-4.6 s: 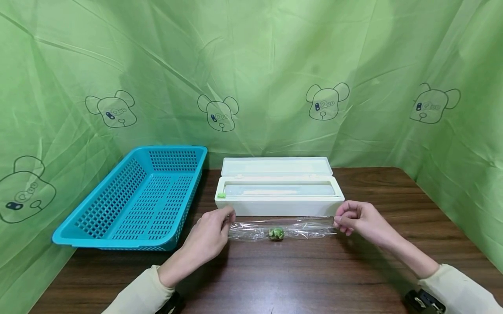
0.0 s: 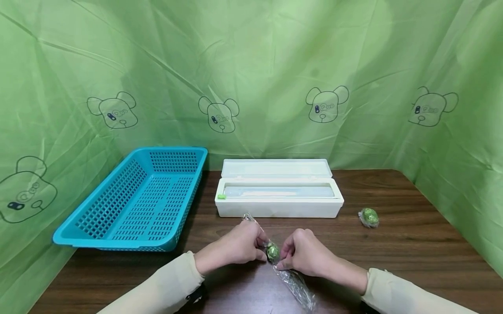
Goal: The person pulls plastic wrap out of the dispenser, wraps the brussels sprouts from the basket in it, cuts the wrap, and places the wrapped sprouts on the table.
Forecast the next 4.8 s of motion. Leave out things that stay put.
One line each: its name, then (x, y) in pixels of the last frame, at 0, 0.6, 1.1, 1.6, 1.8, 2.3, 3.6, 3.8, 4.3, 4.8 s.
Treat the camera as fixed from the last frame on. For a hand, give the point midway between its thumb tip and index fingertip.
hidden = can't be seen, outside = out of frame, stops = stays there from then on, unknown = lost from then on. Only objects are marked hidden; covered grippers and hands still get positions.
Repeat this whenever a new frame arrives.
left hand: (267, 257) (270, 262) (275, 260) (277, 262) (277, 264) (272, 264) (275, 263) (275, 262) (274, 260) (275, 257)
right hand: (279, 269) (281, 272) (299, 301) (292, 299) (287, 277) (275, 251) (269, 245) (271, 244) (270, 242) (272, 232)

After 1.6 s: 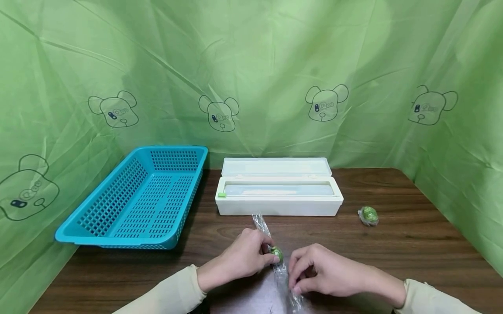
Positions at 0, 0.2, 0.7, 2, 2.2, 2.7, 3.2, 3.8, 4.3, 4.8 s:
left hand: (277, 260) (277, 262) (272, 262) (275, 261) (275, 259) (274, 258) (275, 254) (274, 253) (270, 253) (268, 254)
right hand: (292, 295) (287, 274) (275, 249) (268, 243) (271, 242) (269, 240) (272, 230) (274, 241) (276, 255) (277, 271)

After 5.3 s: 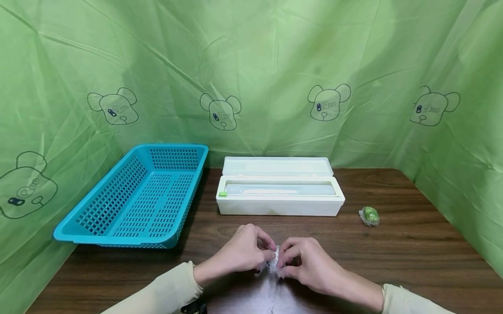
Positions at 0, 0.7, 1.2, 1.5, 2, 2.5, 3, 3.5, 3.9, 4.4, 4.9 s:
right hand: (275, 276) (277, 265) (279, 264) (279, 261) (272, 257) (271, 257) (271, 254) stops

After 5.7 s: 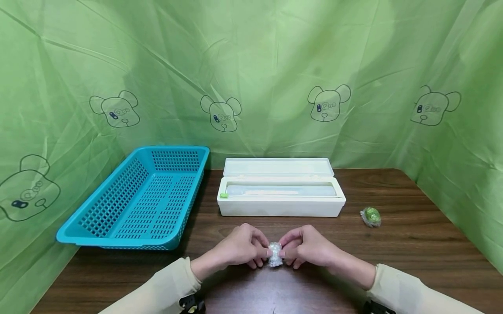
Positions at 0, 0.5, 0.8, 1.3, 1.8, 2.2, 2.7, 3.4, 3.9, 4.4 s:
left hand: (270, 255) (271, 251) (271, 253) (273, 252) (273, 255) (272, 255) (264, 250) (260, 246) stops
right hand: (277, 253) (279, 248) (278, 252) (274, 253) (274, 255) (278, 251) (318, 242) (376, 211) (375, 216) (372, 217)

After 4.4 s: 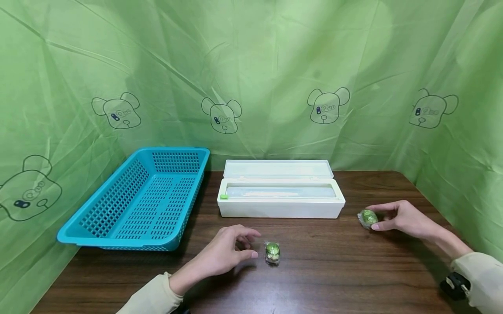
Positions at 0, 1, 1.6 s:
larger brussels sprout in plastic wrap: (368, 218) (323, 242) (305, 251)
right hand: (371, 218) (324, 242) (304, 254)

